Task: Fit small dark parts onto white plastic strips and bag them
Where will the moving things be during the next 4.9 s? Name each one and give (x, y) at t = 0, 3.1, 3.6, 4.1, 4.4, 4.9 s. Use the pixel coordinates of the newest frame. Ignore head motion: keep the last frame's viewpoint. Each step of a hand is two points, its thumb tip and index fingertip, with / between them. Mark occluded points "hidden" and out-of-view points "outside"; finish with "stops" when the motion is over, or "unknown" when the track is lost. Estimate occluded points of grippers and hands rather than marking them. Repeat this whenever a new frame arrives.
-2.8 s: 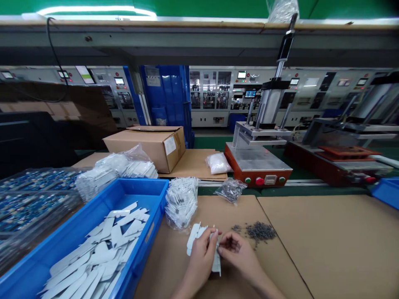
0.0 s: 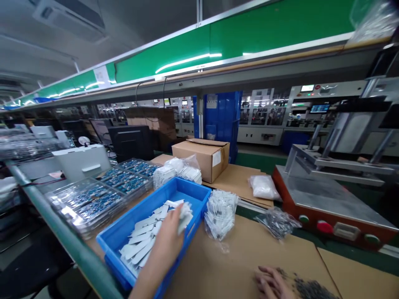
bundle of white plastic strips: hidden (220, 210) (217, 208) (227, 209) (255, 268) (247, 262)
left hand: (181, 231)/(183, 207) (222, 215)/(225, 206) (221, 208)/(222, 204) (236, 212)/(237, 204) (262, 272)/(264, 257) (255, 265)/(254, 256)

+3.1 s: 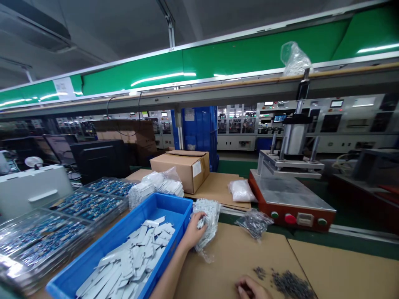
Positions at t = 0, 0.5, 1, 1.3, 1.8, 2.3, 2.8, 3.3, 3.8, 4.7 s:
bundle of white plastic strips: (202, 222) (199, 220) (207, 218) (237, 274) (229, 270) (231, 271) (238, 283) (243, 284) (244, 292) outside
left hand: (204, 226)/(206, 216) (203, 219)/(204, 214) (215, 220)/(216, 212) (242, 276)/(244, 261) (237, 270)/(235, 262) (244, 286)/(238, 275) outside/(246, 288) outside/(248, 291) outside/(263, 292) outside

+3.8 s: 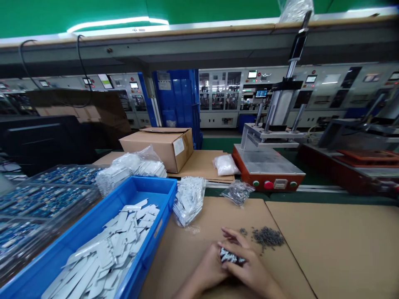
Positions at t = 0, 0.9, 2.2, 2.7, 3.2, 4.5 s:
bundle of white plastic strips: (231, 257) (232, 266) (230, 257) (219, 241) (213, 234) (205, 229)
left hand: (240, 267)/(247, 253) (241, 274)/(246, 275) (237, 279)/(237, 256) (229, 246)/(225, 242) (218, 233)/(216, 230) (213, 228)/(210, 226)
right hand: (227, 264)/(220, 244) (228, 274)/(215, 255) (237, 265)/(231, 253) (250, 236)/(250, 235) (245, 234)/(242, 235) (242, 232)/(241, 234)

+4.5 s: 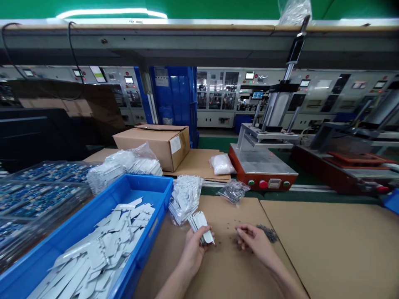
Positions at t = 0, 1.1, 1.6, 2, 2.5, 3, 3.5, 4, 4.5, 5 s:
bundle of white plastic strips: (201, 228) (202, 227) (202, 228) (217, 240) (211, 233) (210, 233) (208, 231) (213, 234) (215, 236) (212, 233)
left hand: (209, 227)/(206, 225) (210, 228)/(206, 225) (213, 231)/(207, 226) (232, 247)/(225, 240) (225, 238)/(217, 237) (221, 232)/(216, 232) (220, 230)/(215, 230) (221, 236)/(218, 231) (222, 239)/(220, 233) (219, 235)/(216, 230)
right hand: (238, 230)/(237, 232) (238, 231)/(238, 234) (238, 237)/(237, 229) (234, 239)/(233, 232) (232, 239)/(233, 233) (235, 234)/(234, 232) (232, 234)/(231, 234) (228, 239)/(228, 239) (229, 237)/(229, 236) (228, 239)/(226, 241)

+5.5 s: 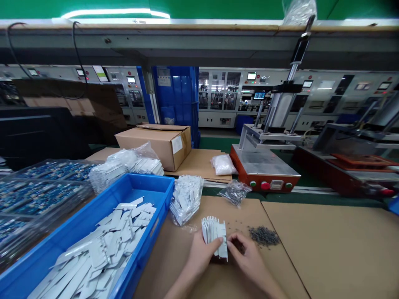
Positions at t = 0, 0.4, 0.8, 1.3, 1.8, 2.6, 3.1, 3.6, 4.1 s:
bundle of white plastic strips: (214, 235) (201, 228) (203, 228) (212, 234) (215, 237) (210, 233) (204, 228) (211, 233) (211, 235)
left hand: (221, 238)/(218, 232) (203, 234)/(202, 226) (211, 226)/(209, 225) (223, 235)/(218, 232) (226, 238)/(221, 233) (220, 234)/(215, 231) (211, 229)/(208, 226) (225, 239)/(219, 238) (225, 240)/(220, 238)
right hand: (229, 242)/(228, 246) (226, 244)/(222, 241) (229, 239)/(226, 241) (228, 240)/(228, 238) (230, 237)/(234, 233) (230, 241)/(228, 245) stops

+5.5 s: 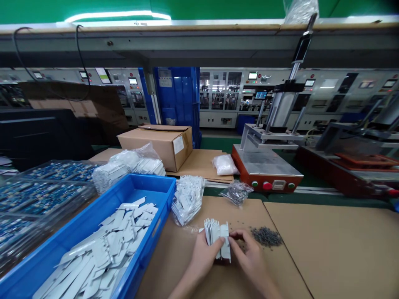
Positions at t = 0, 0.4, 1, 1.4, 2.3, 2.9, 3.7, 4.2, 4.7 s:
bundle of white plastic strips: (216, 236) (215, 235) (217, 236) (203, 231) (203, 237) (211, 238) stops
left hand: (223, 237)/(221, 233) (222, 236)/(219, 232) (224, 237)/(220, 235) (210, 235)/(207, 232) (217, 238)/(212, 234) (223, 240)/(220, 239) (219, 239)/(216, 235) (217, 238)/(214, 235) (216, 239)/(212, 234)
right hand: (233, 240)/(232, 239) (232, 245)/(227, 243) (233, 242)/(230, 245) (239, 234)/(238, 234) (222, 241)/(219, 245) (230, 242)/(226, 242) (227, 247)/(226, 241) (227, 245)/(224, 245) (226, 248)/(224, 250)

